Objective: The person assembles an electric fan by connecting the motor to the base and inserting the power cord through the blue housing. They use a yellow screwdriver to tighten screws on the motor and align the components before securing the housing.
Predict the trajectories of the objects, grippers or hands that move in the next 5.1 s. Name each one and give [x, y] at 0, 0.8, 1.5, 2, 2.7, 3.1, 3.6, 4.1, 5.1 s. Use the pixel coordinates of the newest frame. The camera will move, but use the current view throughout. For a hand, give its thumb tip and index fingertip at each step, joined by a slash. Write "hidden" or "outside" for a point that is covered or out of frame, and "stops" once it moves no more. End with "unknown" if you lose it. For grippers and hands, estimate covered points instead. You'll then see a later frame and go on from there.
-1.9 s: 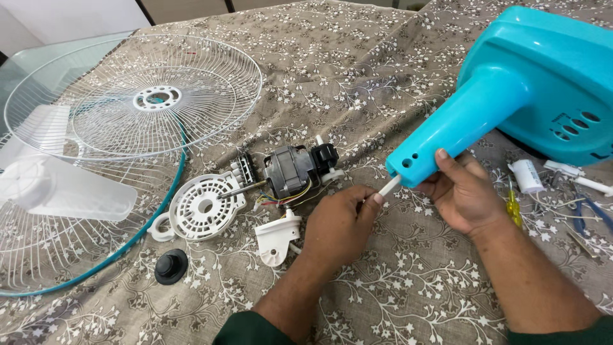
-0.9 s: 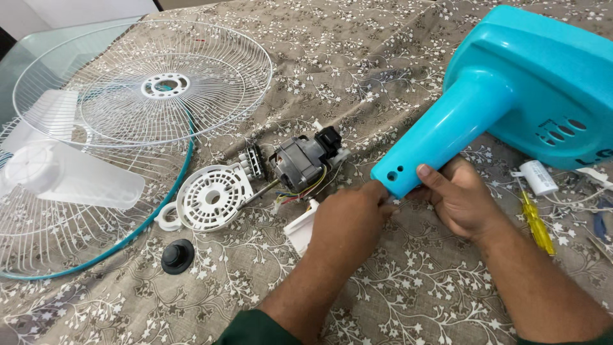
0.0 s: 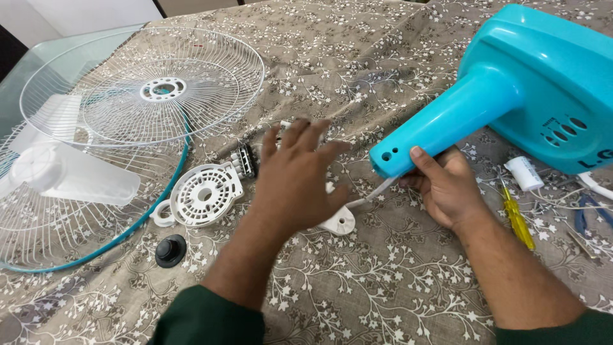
turquoise fan base housing: [500, 91] [513, 95] [499, 98] [504, 104] [496, 102] [492, 106] [487, 110] [491, 115] [498, 110]
fan motor with white bracket: [285, 153] [292, 152] [291, 154] [286, 153] [283, 155] [281, 155] [273, 154] [272, 163] [268, 173]
left hand: [345, 185]/[343, 145] [345, 193]/[305, 135] [351, 186]/[302, 136] [349, 184]/[296, 134] [347, 186]/[293, 139] [345, 189]/[293, 139] [340, 205]/[340, 148] [346, 204]/[335, 159] [354, 224]/[344, 162]
right hand: [415, 149]/[414, 139] [420, 147]/[418, 139] [408, 147]/[408, 138] [416, 145]/[412, 140] [395, 155]/[397, 146] [395, 159]/[393, 152] [394, 165]/[387, 154] [458, 131]/[447, 121] [460, 144]/[451, 127]

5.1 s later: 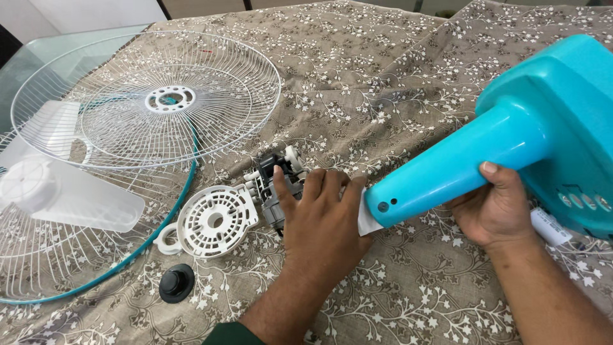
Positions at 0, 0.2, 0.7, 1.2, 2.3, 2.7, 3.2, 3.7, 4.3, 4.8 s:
turquoise fan base housing: [522, 129] [526, 129] [522, 125] [518, 127] [513, 105] [523, 114] [513, 119] [518, 123] [517, 110] [506, 118]
left hand: [367, 244]/[358, 179] [365, 242]/[359, 177] [366, 242]/[357, 180] [370, 228]/[354, 176] [369, 229]/[356, 174] [371, 226]/[355, 171] [372, 229]/[354, 173] [370, 229]/[360, 170] [367, 235]/[370, 188] [372, 211]/[365, 178]
right hand: [481, 163]/[469, 144] [489, 163]/[472, 142] [492, 153]/[473, 138] [399, 197]/[391, 179] [406, 201]/[401, 177] [399, 201]/[398, 181] [392, 197]/[385, 185] [440, 168]/[427, 152] [437, 154]/[426, 143] [418, 162]/[404, 150]

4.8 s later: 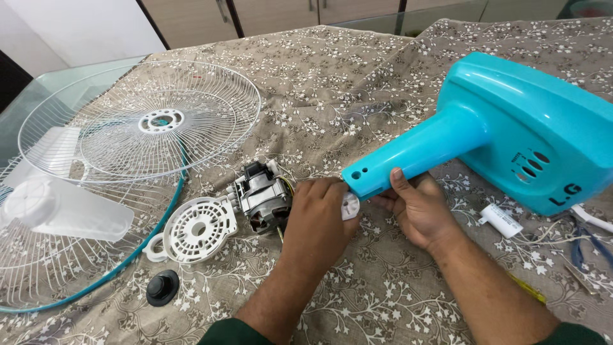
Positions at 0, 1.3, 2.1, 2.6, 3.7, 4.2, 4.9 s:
turquoise fan base housing: [471, 127] [474, 130] [473, 134] [479, 134] [491, 138] [494, 137] [474, 121]
fan motor with white bracket: [263, 196] [259, 193] [262, 191] [265, 192] [276, 193] [265, 192] [269, 190]
left hand: [356, 217]/[347, 186] [353, 225]/[334, 184] [360, 229]/[344, 190] [358, 236]/[351, 203] [367, 259]/[341, 209] [372, 236]/[347, 188] [375, 238]/[352, 197]
right hand: [397, 169]/[386, 160] [403, 170]/[395, 163] [404, 177]/[391, 168] [409, 177]/[396, 168] [370, 212]/[371, 189] [379, 209]/[380, 184] [404, 181]/[389, 168]

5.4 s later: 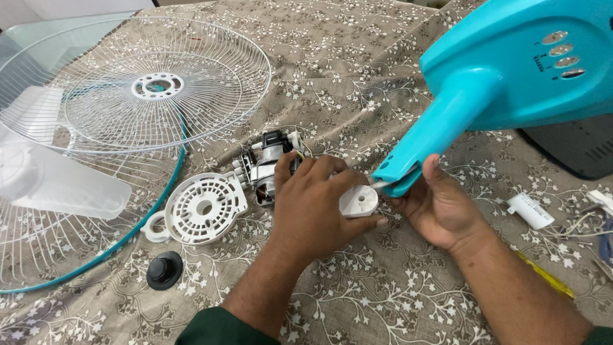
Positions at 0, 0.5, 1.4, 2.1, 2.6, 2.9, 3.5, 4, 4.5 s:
turquoise fan base housing: [479, 86] [523, 91] [554, 80] [583, 68] [580, 69] [584, 73] [589, 80] [564, 80] [549, 77]
fan motor with white bracket: [270, 167] [285, 172] [271, 168] [274, 169] [280, 176] stops
white motor cord: [379, 184] [398, 192] [404, 161] [397, 116] [408, 145] [409, 144] [409, 146] [403, 148] [404, 163]
left hand: [383, 228]/[362, 185] [373, 235]/[372, 188] [382, 180]/[352, 191] [362, 159]/[357, 158] [370, 177]/[367, 176] [371, 176]/[368, 185] [373, 176]/[369, 187] [375, 177]/[370, 189] [378, 183]/[371, 199]
right hand: [434, 159]/[401, 161] [464, 154]/[426, 133] [502, 121]/[460, 111] [541, 112]/[488, 104] [538, 114]/[487, 106] [532, 116]/[483, 109] [526, 119]/[484, 111] [499, 126]/[460, 119] [495, 126]/[458, 121]

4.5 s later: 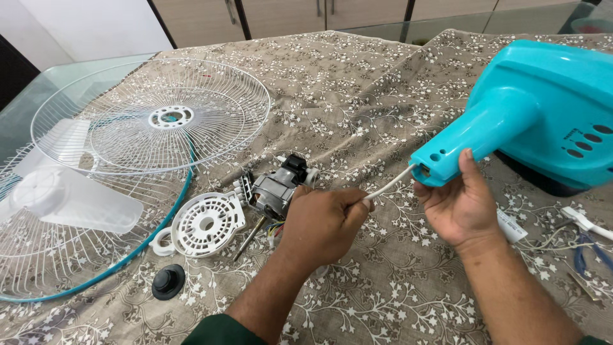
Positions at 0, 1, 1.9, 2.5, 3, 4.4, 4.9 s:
turquoise fan base housing: [514, 108] [437, 96] [433, 99] [441, 97] [459, 98] [479, 139] [467, 142]
fan motor with white bracket: [277, 189] [277, 189] [277, 189] [277, 189] [277, 189] [272, 190] [264, 188]
white motor cord: [390, 184] [401, 212] [405, 212] [397, 210] [386, 227] [360, 206] hidden
left hand: [367, 202]/[363, 216] [399, 224]/[401, 242] [402, 219]/[417, 239] [394, 215]/[409, 229] [392, 263]/[371, 239] [337, 251]/[336, 189] [345, 232]/[329, 184]
right hand: [472, 151]/[442, 147] [438, 149]/[411, 177] [433, 152]/[406, 172] [435, 155]/[402, 175] [440, 157]/[403, 172] [410, 186]/[400, 181] [397, 195]/[390, 189]

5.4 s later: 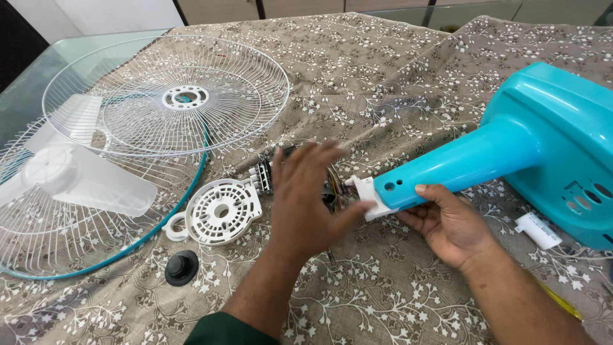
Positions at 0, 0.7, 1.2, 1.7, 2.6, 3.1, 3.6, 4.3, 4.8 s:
turquoise fan base housing: [515, 142] [527, 154] [528, 155] [522, 143] [522, 143] [522, 143] [506, 133] [494, 114] [494, 114]
fan motor with white bracket: [302, 177] [311, 174] [316, 174] [309, 169] [309, 169] [309, 169] [301, 162] [306, 148] [304, 147]
left hand: [371, 205]/[343, 153] [335, 189]/[297, 156] [338, 188]/[302, 155] [302, 212]/[280, 186] [266, 225]/[251, 202] [327, 201]/[273, 165] [318, 197]/[270, 162] [318, 186]/[276, 160] [317, 184]/[275, 158]
right hand: [421, 188]/[414, 180] [421, 187]/[415, 182] [417, 186]/[408, 184] [333, 241]/[338, 235] [298, 294]/[289, 246] [458, 222]/[485, 217] [555, 184]/[609, 170] [514, 231]/[560, 202] [572, 217]/[582, 221]

